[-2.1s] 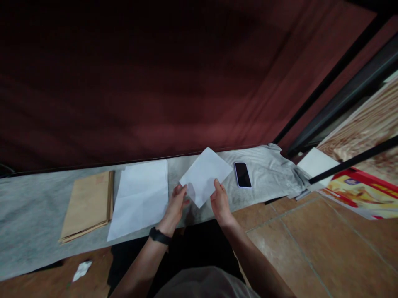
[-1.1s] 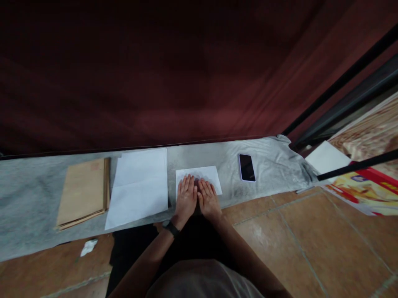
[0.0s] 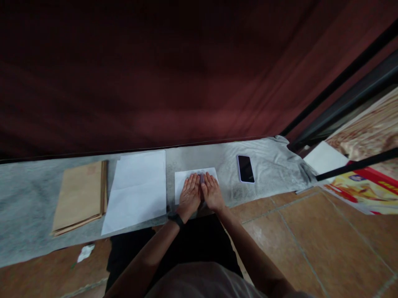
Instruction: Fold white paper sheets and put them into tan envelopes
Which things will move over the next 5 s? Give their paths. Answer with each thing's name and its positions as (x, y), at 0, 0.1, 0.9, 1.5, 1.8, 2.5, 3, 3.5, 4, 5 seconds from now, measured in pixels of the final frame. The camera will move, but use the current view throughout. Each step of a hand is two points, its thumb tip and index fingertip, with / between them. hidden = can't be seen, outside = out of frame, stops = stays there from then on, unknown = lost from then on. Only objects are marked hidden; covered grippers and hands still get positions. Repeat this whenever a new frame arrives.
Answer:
left hand: (199, 190)/(199, 177) (199, 190)/(200, 178) (187, 189)/(184, 178) (188, 199)/(190, 187) (200, 211)/(201, 194) (183, 202)/(196, 190) (185, 174)/(186, 172) (185, 180)/(185, 179) (183, 181)/(181, 177) (179, 189)/(180, 192)
right hand: (204, 186)/(204, 176) (201, 185)/(200, 176) (215, 177)/(215, 169) (213, 178)/(210, 177) (219, 182)/(220, 185) (221, 191)/(219, 186) (222, 180)/(221, 173) (216, 199)/(209, 192) (213, 205)/(203, 197) (206, 179)/(209, 170)

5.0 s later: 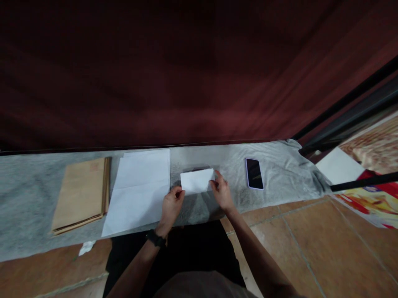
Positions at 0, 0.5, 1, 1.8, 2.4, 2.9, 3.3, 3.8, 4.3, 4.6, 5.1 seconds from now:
left hand: (183, 191)/(184, 194) (183, 190)/(183, 190) (184, 188)/(183, 191) (185, 186)/(183, 184) (197, 189)/(192, 176) (194, 190)/(189, 177) (193, 190)/(190, 177) (193, 195)/(187, 182) (203, 197)/(200, 186) (205, 195)/(202, 183) (196, 178)/(198, 180)
right hand: (212, 182)/(215, 172) (212, 183)/(213, 174) (213, 183)/(213, 175) (199, 188)/(200, 176) (206, 186)/(208, 174) (203, 188)/(204, 176) (202, 189)/(203, 177) (212, 188)/(212, 176) (216, 188)/(214, 180) (214, 186)/(211, 180) (222, 180)/(220, 171)

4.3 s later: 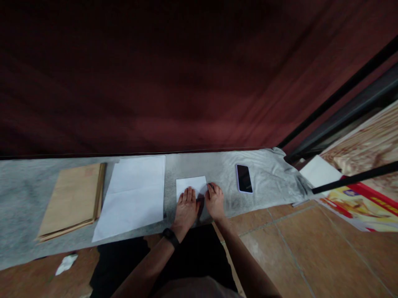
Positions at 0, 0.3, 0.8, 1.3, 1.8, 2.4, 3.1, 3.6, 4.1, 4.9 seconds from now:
folded white paper sheet: (192, 187) (191, 185) (191, 177) (190, 188) stops
left hand: (197, 202)/(194, 191) (199, 200)/(196, 188) (190, 181)/(192, 183) (189, 200)/(188, 202) (191, 195)/(193, 182) (188, 196)/(188, 183) (191, 197)/(185, 183) (187, 197)/(185, 183) (187, 197)/(181, 185) (194, 209)/(197, 193)
right hand: (209, 192)/(207, 185) (207, 191)/(205, 185) (214, 184)/(213, 176) (196, 197)/(193, 188) (193, 189)/(189, 180) (192, 193)/(191, 182) (206, 191)/(207, 181) (192, 197)/(192, 186) (198, 197)/(200, 185) (193, 202)/(192, 189)

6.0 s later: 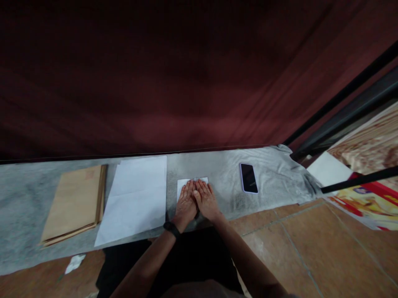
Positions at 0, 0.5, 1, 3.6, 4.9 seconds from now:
left hand: (195, 198)/(197, 184) (189, 196)/(185, 182) (192, 195)/(184, 183) (185, 193)/(180, 178) (189, 207)/(183, 191)
right hand: (196, 193)/(195, 183) (201, 192)/(204, 180) (203, 192)/(206, 180) (215, 195)/(218, 184) (207, 200)/(211, 188)

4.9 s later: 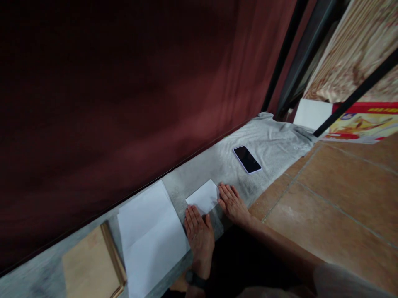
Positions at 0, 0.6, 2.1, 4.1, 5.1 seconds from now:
left hand: (206, 217)/(193, 206) (202, 208)/(200, 194) (210, 219)/(202, 206) (194, 214)/(190, 211) (207, 214)/(204, 201)
right hand: (219, 200)/(217, 187) (201, 202)/(198, 191) (212, 210)/(208, 196) (216, 201)/(212, 196) (212, 210)/(206, 200)

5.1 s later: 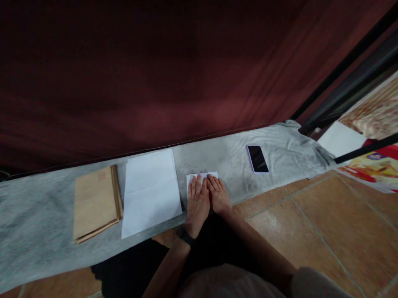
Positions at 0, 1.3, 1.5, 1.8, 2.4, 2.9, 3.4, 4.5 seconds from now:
left hand: (204, 192)/(204, 180) (201, 191)/(199, 178) (202, 191)/(199, 178) (204, 190)/(200, 178) (203, 189)/(197, 177) (220, 191)/(216, 179) (203, 189)/(196, 177) (200, 189)/(193, 178)
right hand: (209, 191)/(206, 180) (202, 191)/(201, 180) (205, 190)/(205, 178) (210, 188)/(210, 176) (219, 186)/(218, 174) (219, 186)/(217, 175) (218, 186)/(218, 174) (217, 192)/(217, 179)

